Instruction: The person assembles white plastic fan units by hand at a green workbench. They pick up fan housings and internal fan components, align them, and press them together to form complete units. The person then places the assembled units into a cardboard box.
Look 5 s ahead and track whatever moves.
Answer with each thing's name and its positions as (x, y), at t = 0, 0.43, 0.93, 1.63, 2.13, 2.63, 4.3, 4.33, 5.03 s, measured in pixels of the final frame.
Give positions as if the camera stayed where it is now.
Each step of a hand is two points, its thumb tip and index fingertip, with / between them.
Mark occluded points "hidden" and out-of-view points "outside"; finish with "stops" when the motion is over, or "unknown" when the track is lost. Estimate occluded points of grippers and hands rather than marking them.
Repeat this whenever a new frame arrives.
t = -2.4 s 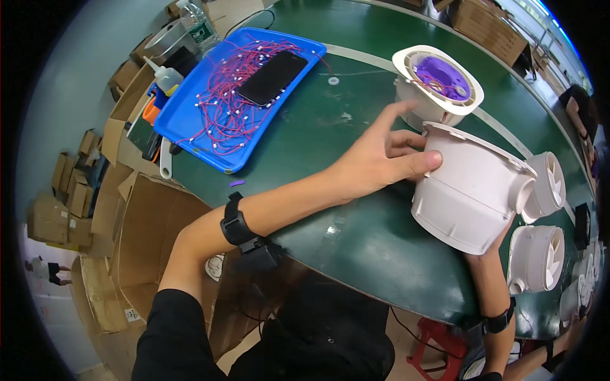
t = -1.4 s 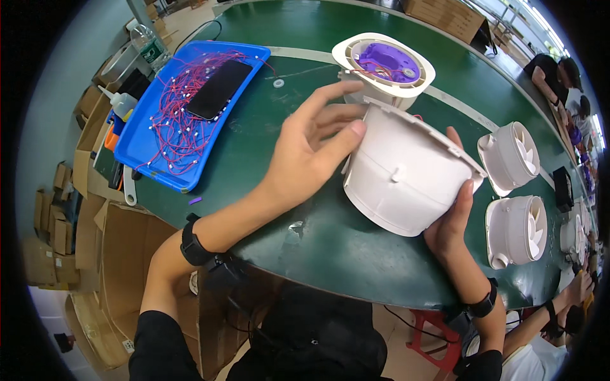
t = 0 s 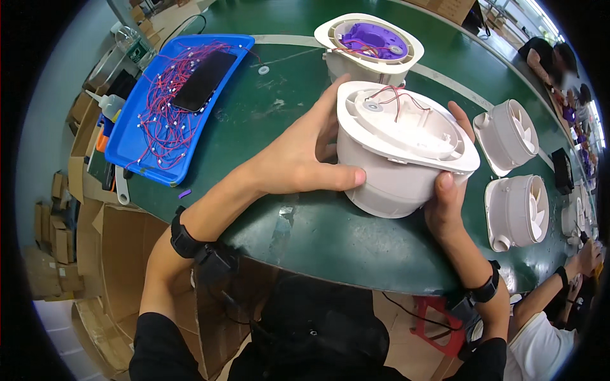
white fan housing with red wires: (402, 150) (403, 151) (406, 152) (430, 150) (407, 171) (428, 160) (439, 157) (439, 159) (403, 146)
left hand: (365, 178)/(357, 83) (361, 190)/(352, 80) (376, 157)/(351, 76) (381, 180)/(363, 88) (376, 164)/(362, 89) (335, 111)/(332, 79) (349, 144)/(361, 123) (350, 144)/(361, 126) (331, 161)/(373, 133)
right hand: (441, 174)/(451, 106) (440, 174)/(449, 106) (475, 153)/(438, 108) (477, 129)/(421, 103) (481, 137)/(420, 107) (469, 135)/(424, 114) (447, 131)/(414, 123) (448, 132)/(414, 124) (473, 140)/(452, 123)

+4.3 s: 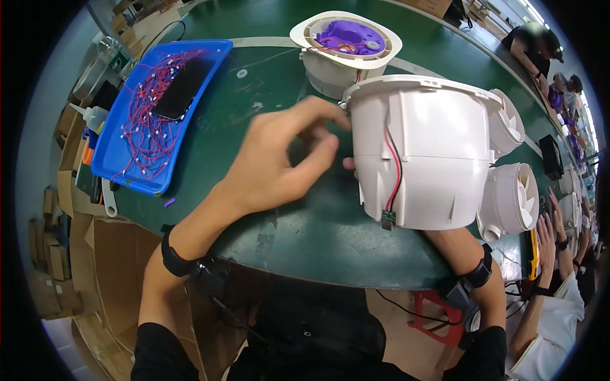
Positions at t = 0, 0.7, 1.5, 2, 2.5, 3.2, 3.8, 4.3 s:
white fan housing with red wires: (421, 152) (383, 142) (379, 144) (376, 146) (377, 147) (371, 146) stops
left hand: (328, 144)/(339, 124) (306, 162)/(352, 131) (359, 189)/(343, 96) (362, 181)/(337, 96) (352, 171)/(334, 94) (345, 161)/(335, 96) stops
right hand: (429, 125)/(394, 119) (455, 132)/(433, 116) (445, 144)/(408, 108) (434, 150)/(407, 112) (436, 148)/(405, 111) (428, 156)/(404, 110) unknown

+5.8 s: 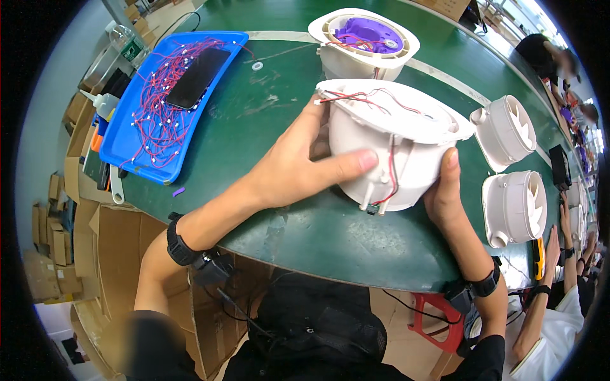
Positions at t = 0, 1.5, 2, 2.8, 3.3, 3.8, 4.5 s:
white fan housing with red wires: (391, 146) (400, 148) (403, 146) (402, 146) stops
left hand: (374, 161)/(353, 89) (371, 141)/(340, 91) (368, 151)/(340, 90) unknown
right hand: (449, 149)/(423, 111) (472, 136)/(423, 112) (475, 135)/(425, 110) (470, 132)/(421, 110) stops

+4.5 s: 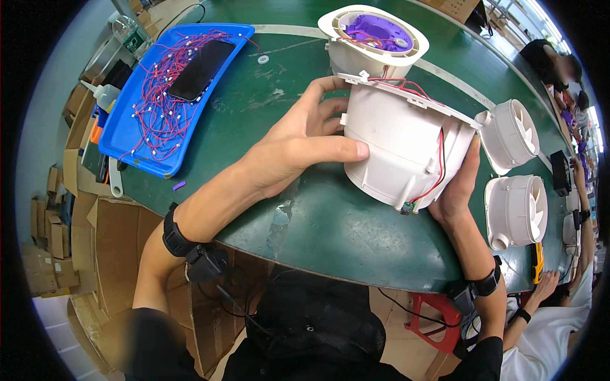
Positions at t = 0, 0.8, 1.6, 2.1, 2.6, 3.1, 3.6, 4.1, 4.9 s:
white fan housing with red wires: (406, 143) (413, 140) (400, 146) (404, 146) (404, 146) (405, 145) (412, 135) (395, 95) (445, 148)
left hand: (367, 150)/(355, 85) (363, 124)/(357, 85) (360, 117)/(352, 83) (365, 136)/(354, 84) (366, 135)/(352, 86) (364, 137)/(353, 82) (367, 128)/(344, 77) (342, 146)/(391, 81) (405, 198)/(424, 112)
right hand: (475, 135)/(428, 110) (479, 134)/(432, 107) (469, 140)/(424, 116) (473, 138)/(426, 114) (471, 138)/(426, 113) (472, 139)/(427, 114) (478, 125)/(428, 105) (468, 127)/(428, 109) (545, 137)/(512, 117)

